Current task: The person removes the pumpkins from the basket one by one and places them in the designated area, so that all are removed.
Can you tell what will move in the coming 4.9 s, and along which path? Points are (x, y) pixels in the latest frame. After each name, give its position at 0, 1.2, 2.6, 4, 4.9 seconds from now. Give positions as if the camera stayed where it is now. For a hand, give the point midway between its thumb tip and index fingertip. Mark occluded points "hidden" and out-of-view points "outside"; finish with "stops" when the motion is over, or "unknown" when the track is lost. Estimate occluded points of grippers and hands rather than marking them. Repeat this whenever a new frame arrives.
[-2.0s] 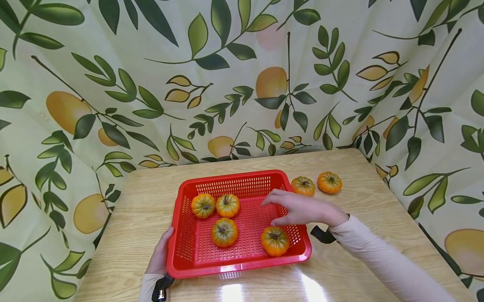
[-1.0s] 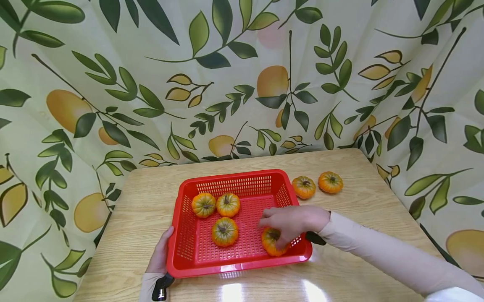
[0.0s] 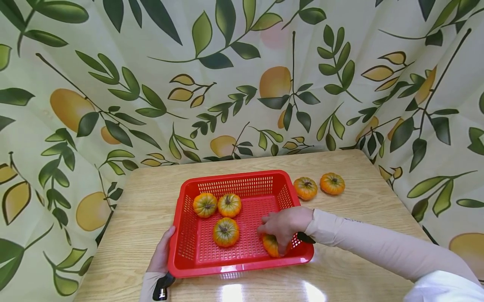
small orange pumpkin: (275, 242) (266, 230) (270, 211) (291, 185) (310, 169)
right hand: (274, 251) (264, 235) (264, 216) (286, 186) (308, 167)

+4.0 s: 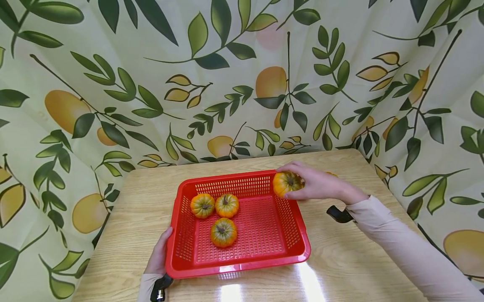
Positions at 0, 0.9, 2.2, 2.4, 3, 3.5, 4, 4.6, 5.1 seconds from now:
small orange pumpkin: (287, 185) (307, 168) (336, 154) (340, 153) (350, 151) (358, 148) (361, 149) (363, 155) (359, 160)
right hand: (283, 186) (305, 167) (337, 149) (341, 147) (351, 146) (359, 142) (363, 142) (366, 147) (362, 154)

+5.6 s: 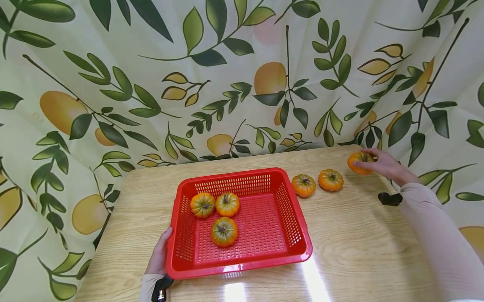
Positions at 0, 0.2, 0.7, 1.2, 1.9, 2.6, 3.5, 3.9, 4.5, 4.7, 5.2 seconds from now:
small orange pumpkin: (361, 163) (362, 164) (363, 169) (364, 174) (361, 175) stops
right hand: (364, 155) (365, 157) (366, 162) (368, 168) (364, 170) (365, 169) (345, 145) (318, 141) (275, 146) (264, 151) (242, 161)

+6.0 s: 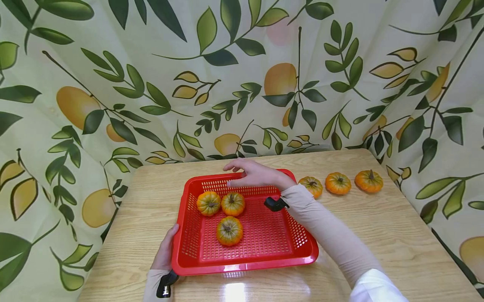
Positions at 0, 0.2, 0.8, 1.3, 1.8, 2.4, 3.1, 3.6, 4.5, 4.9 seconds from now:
small orange pumpkin: (233, 204) (233, 204) (233, 204) (233, 204) (233, 205) (234, 207) (234, 207) (236, 204) (244, 202) (248, 200)
right hand: (227, 179) (226, 184) (223, 193) (226, 200) (227, 208) (229, 210) (230, 212) (231, 208) (237, 207) (240, 204)

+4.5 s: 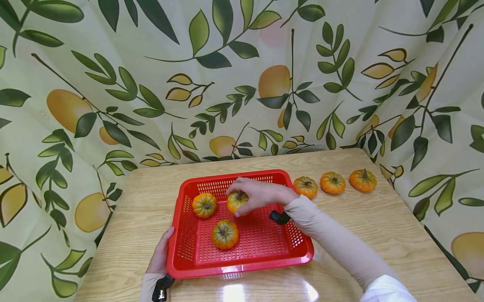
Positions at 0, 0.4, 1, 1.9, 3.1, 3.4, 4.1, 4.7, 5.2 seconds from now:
small orange pumpkin: (239, 203) (243, 201) (251, 198) (265, 192) (296, 184) (303, 184) (316, 187) (319, 194) (318, 200)
right hand: (232, 208) (236, 205) (244, 203) (258, 196) (290, 186) (297, 184) (309, 187) (312, 195) (312, 201)

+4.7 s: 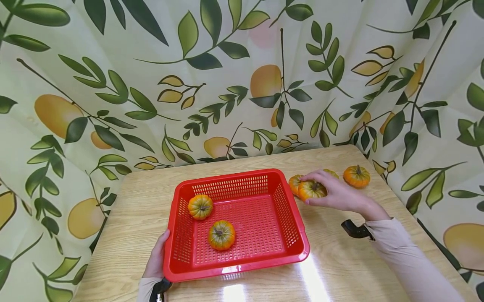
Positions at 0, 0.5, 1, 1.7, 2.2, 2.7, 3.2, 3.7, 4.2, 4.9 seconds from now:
small orange pumpkin: (312, 191) (312, 197) (311, 203) (311, 210) (311, 211) stops
right hand: (306, 193) (306, 199) (306, 204) (306, 211) (306, 213) (306, 214) (306, 215) (306, 213) (307, 199) (283, 186)

